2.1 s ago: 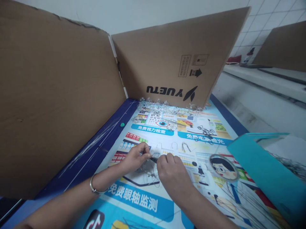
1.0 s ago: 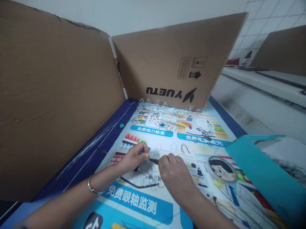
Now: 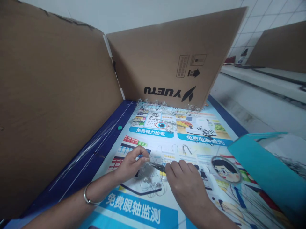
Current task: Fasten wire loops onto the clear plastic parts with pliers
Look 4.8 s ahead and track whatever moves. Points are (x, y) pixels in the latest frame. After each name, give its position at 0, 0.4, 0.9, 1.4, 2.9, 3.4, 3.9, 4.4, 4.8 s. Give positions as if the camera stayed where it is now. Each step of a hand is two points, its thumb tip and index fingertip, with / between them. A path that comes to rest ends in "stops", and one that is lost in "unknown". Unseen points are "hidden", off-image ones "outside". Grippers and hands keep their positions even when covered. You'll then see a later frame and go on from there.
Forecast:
clear plastic parts with wire loops: (149, 176) (151, 178) (153, 179) (153, 179) (153, 184) (154, 183) (152, 181) stops
left hand: (148, 157)/(146, 159) (150, 160)/(148, 162) (151, 160)/(149, 162) (151, 162)/(151, 165) (150, 171)/(155, 173) (147, 169)/(152, 173) stops
right hand: (173, 171)/(169, 170) (173, 170)/(169, 171) (173, 171)/(171, 174) (174, 170)/(173, 175) (175, 177)/(173, 181) (174, 175)/(173, 179) (173, 174)/(170, 175) (169, 173)/(170, 175) (169, 173)/(171, 177)

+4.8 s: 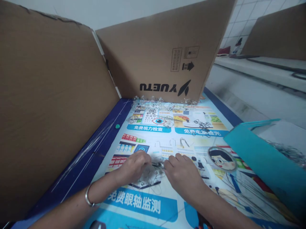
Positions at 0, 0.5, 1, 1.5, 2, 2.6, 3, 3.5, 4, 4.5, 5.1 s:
yellow-handled pliers: (162, 165) (163, 165) (163, 166) (162, 166) (163, 165) (163, 167) (163, 167) (162, 167) (167, 161) (168, 170) (166, 170)
left hand: (145, 162)/(150, 166) (145, 160)/(148, 165) (144, 162)/(148, 168) (145, 163)/(145, 170) (145, 163)/(146, 169) (147, 165)/(146, 171) (149, 168)/(146, 172) (148, 168)/(145, 173) (144, 157)/(145, 161) (145, 158)/(147, 162) (145, 161)/(147, 164)
right hand: (167, 166)/(169, 170) (168, 167)/(170, 169) (168, 167)/(169, 169) (168, 167)/(169, 169) (168, 167)/(169, 168) (173, 168)/(169, 171) (174, 169)/(170, 172) (174, 169)/(170, 172) (174, 162)/(173, 162) (169, 174)/(172, 173) (167, 173)/(171, 173)

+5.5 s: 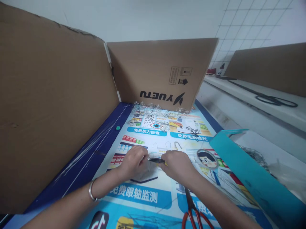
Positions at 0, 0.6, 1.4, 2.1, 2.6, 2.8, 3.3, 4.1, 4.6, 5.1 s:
yellow-handled pliers: (161, 162) (159, 160) (161, 163) (160, 159) (158, 160) (157, 161) (154, 162) (154, 159) (151, 162) (153, 163)
clear plastic parts with wire loops: (148, 169) (148, 170) (144, 171) (146, 169) (146, 170) (146, 172) (146, 174) (140, 171) (139, 172) (138, 176)
left hand: (146, 155)/(147, 159) (147, 155)/(148, 157) (143, 157)/(146, 159) (144, 156)/(146, 157) (144, 156)/(146, 158) (143, 157)/(146, 159) (146, 161)/(147, 163) (133, 156)/(141, 158) (134, 159)/(141, 159) (140, 162)/(142, 161)
right hand: (160, 163)/(165, 164) (167, 162)/(165, 164) (163, 164)/(165, 165) (162, 161)/(164, 162) (163, 161)/(162, 163) (164, 162)/(161, 164) (161, 164)/(159, 166) (155, 162)/(156, 159) (151, 164)/(151, 161) (146, 175)/(145, 164)

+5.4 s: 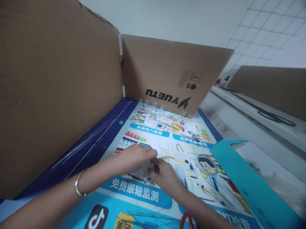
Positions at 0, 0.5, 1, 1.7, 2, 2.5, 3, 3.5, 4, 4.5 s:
yellow-handled pliers: (156, 163) (159, 161) (159, 160) (161, 162) (160, 161) (159, 163) (157, 161) (160, 160) (160, 161) (161, 159)
clear plastic parts with wire loops: (145, 172) (149, 170) (150, 168) (153, 172) (151, 173) (149, 173) (149, 167) (146, 159) (146, 159) (147, 161)
left hand: (147, 157)/(150, 159) (150, 154)/(150, 158) (153, 154)/(152, 154) (153, 156)/(155, 161) (155, 160)/(152, 164) (154, 165)/(152, 165) (150, 153)/(152, 156) (145, 143)/(147, 146) (144, 142)/(146, 145) (145, 144)/(147, 148)
right hand: (152, 170)/(149, 164) (157, 162)/(156, 158) (158, 159)/(156, 160) (159, 160)/(156, 164) (158, 161)/(157, 166) (158, 163)/(157, 168) (156, 161)/(156, 168) (163, 164)/(162, 159) (167, 170)/(163, 158) (168, 166)/(165, 162)

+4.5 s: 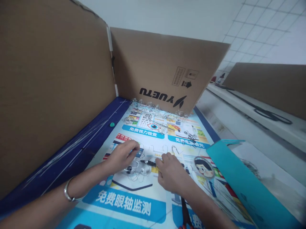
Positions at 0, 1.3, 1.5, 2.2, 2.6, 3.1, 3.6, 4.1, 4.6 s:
left hand: (135, 150)/(137, 154) (137, 153)/(141, 158) (136, 154)/(141, 158) (136, 156)/(142, 161) stops
right hand: (161, 172)/(159, 167) (159, 166)/(158, 159) (159, 167)/(158, 160) (160, 169)/(157, 162) stops

